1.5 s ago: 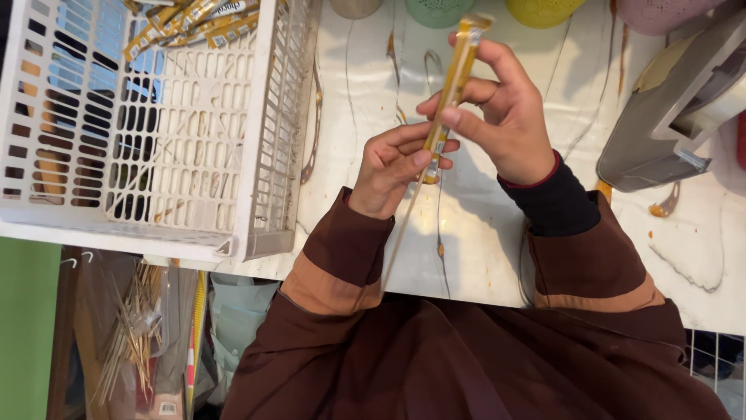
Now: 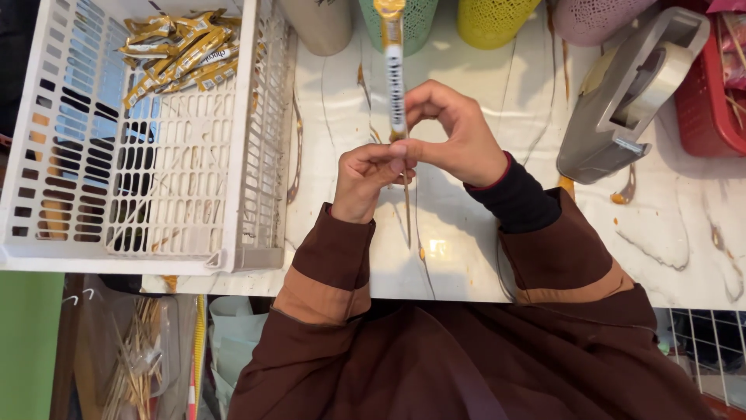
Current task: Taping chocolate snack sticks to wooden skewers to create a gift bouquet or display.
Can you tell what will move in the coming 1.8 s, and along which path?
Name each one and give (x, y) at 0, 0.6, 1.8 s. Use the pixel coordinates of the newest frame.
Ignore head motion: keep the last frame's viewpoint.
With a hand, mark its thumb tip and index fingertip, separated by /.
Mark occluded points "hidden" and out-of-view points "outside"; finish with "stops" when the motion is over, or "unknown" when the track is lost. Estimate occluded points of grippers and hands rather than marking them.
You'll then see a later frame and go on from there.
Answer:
gold-wrapped chocolate stick on a wooden skewer: (397, 107) (457, 78) outside
left hand: (396, 162)/(402, 152) (409, 176)/(414, 164) (393, 153)/(405, 149)
right hand: (398, 148)/(401, 114) (456, 113)/(451, 77) outside

